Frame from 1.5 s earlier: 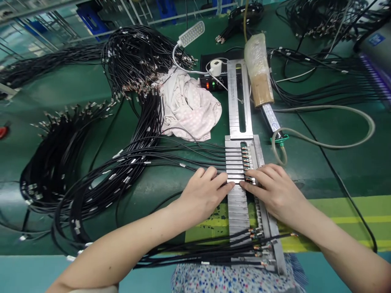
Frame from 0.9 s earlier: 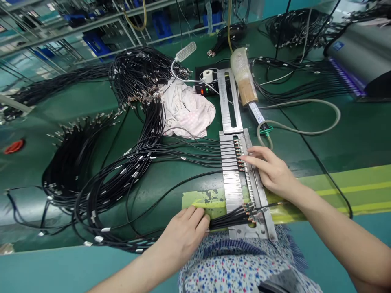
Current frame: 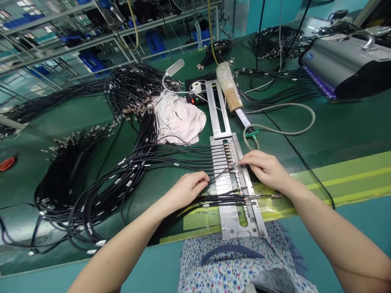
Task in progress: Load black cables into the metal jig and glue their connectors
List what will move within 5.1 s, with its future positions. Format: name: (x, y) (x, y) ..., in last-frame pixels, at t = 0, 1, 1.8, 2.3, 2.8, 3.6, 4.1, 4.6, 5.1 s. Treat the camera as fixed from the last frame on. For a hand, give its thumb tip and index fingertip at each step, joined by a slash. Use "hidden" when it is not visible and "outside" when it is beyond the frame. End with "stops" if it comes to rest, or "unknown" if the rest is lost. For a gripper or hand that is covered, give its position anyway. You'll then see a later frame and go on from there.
bunch of black cables with white labels: (101, 238) (109, 233) (102, 235) (101, 242) (104, 239) (108, 228) (106, 233) (104, 238) (108, 235)
left hand: (208, 182)/(208, 187) (206, 180)/(207, 188) (211, 185)/(216, 180) (207, 182)/(208, 185) (208, 183)/(209, 187) (211, 186)/(218, 181) (214, 188)/(216, 187) (208, 185)/(207, 191) (213, 190)/(208, 197)
right hand: (252, 162)/(239, 165) (246, 171)/(231, 173) (243, 171)/(227, 177) (247, 169)/(233, 170) (251, 183)/(240, 188) (243, 183)/(228, 180) (250, 178)/(228, 180) (253, 180)/(236, 178) (258, 181)/(239, 179)

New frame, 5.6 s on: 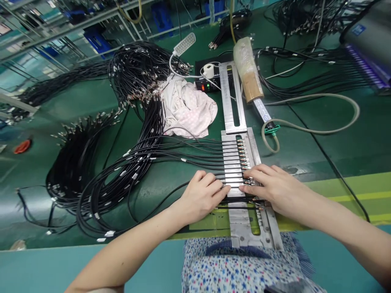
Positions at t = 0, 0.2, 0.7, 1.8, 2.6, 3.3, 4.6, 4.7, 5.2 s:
bunch of black cables with white labels: (110, 234) (109, 234) (105, 244) (108, 241) (109, 239) (109, 233) (105, 244) (105, 244) (107, 240)
left hand: (221, 193)/(229, 186) (221, 195)/(226, 189) (223, 199)/(218, 200) (204, 195)/(206, 202) (207, 195)/(217, 190) (207, 197)/(227, 192) (193, 202)/(195, 211) (188, 202)/(190, 213) (191, 203)/(194, 213)
right hand: (260, 188)/(241, 187) (258, 189)/(242, 188) (275, 205)/(258, 211) (282, 196)/(261, 194) (264, 192)/(259, 200) (252, 197)/(241, 193) (288, 193)/(268, 192) (286, 194)/(265, 193) (275, 197)/(253, 197)

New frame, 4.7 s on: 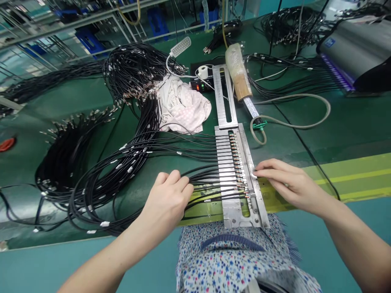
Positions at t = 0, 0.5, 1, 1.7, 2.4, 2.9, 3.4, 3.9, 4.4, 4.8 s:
left hand: (184, 189)/(186, 199) (187, 191)/(190, 200) (215, 195)/(223, 184) (209, 195)/(206, 202) (207, 192)/(211, 201) (223, 196)/(216, 204) (217, 199)/(222, 193) (217, 201)/(218, 201) (219, 202)/(217, 204) (216, 205)/(214, 207)
right hand: (271, 177)/(254, 177) (262, 181)/(243, 183) (243, 185)/(236, 187) (260, 186)/(243, 186) (269, 197)/(252, 195) (263, 189)/(244, 190) (250, 191)/(237, 191) (264, 191)/(246, 196) (262, 186)/(244, 190) (265, 185)/(246, 189)

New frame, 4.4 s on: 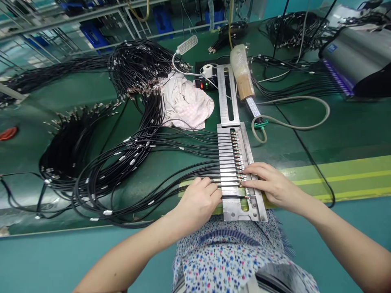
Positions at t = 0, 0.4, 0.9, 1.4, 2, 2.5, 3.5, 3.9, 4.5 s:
left hand: (219, 196)/(217, 198) (216, 199)/(214, 201) (211, 191)/(210, 197) (208, 193)/(212, 198) (209, 191)/(214, 196) (212, 192)/(216, 197) (213, 197)/(227, 192) (214, 198)/(227, 190) (216, 206)/(219, 203)
right hand: (260, 182)/(243, 186) (264, 182)/(245, 184) (265, 182)/(245, 181) (269, 202)/(255, 206) (268, 195)/(255, 197) (264, 192)/(249, 192) (252, 193)/(250, 196) (249, 192)/(237, 190) (259, 188)/(241, 185)

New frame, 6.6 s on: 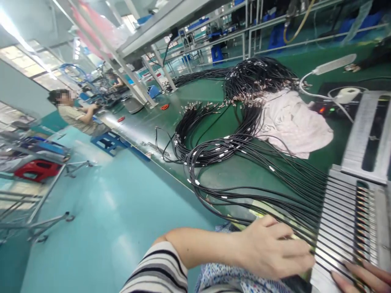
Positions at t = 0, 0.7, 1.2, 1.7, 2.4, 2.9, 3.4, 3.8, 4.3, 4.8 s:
bunch of black cables with white labels: (197, 181) (192, 180) (191, 167) (191, 172) (196, 162) (197, 167) (199, 167) (198, 162) (200, 167) (201, 167)
single black cable with metal connectors: hidden hidden hidden (238, 134) (217, 103) (220, 118) (226, 130) (215, 137) (182, 148) (214, 127)
left hand: (295, 262)/(304, 258) (199, 170)/(196, 165) (201, 147)/(194, 142) (194, 163)/(192, 162) (201, 148)/(204, 152) (203, 136)/(208, 124) (205, 141)/(206, 143) (196, 142)/(201, 137) (167, 149)/(165, 159) unknown

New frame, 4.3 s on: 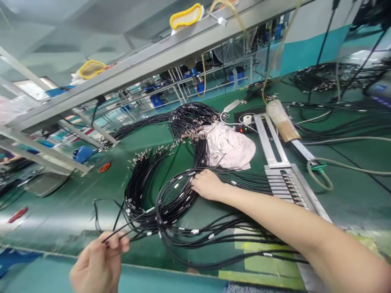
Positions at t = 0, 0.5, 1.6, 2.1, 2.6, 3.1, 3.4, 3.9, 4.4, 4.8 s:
single black cable with metal connectors: (134, 220) (162, 185) (194, 181) (198, 182) (200, 183) (204, 185) (199, 184) (204, 184) (191, 182) (192, 181)
right hand: (189, 193)/(191, 193) (270, 241)/(265, 242) (343, 220)/(328, 219) (363, 260)/(345, 252) (364, 264)/(342, 255) (368, 283)/(341, 264) outside/(334, 282) outside/(337, 262) (343, 240)/(326, 223) (330, 234)/(316, 212)

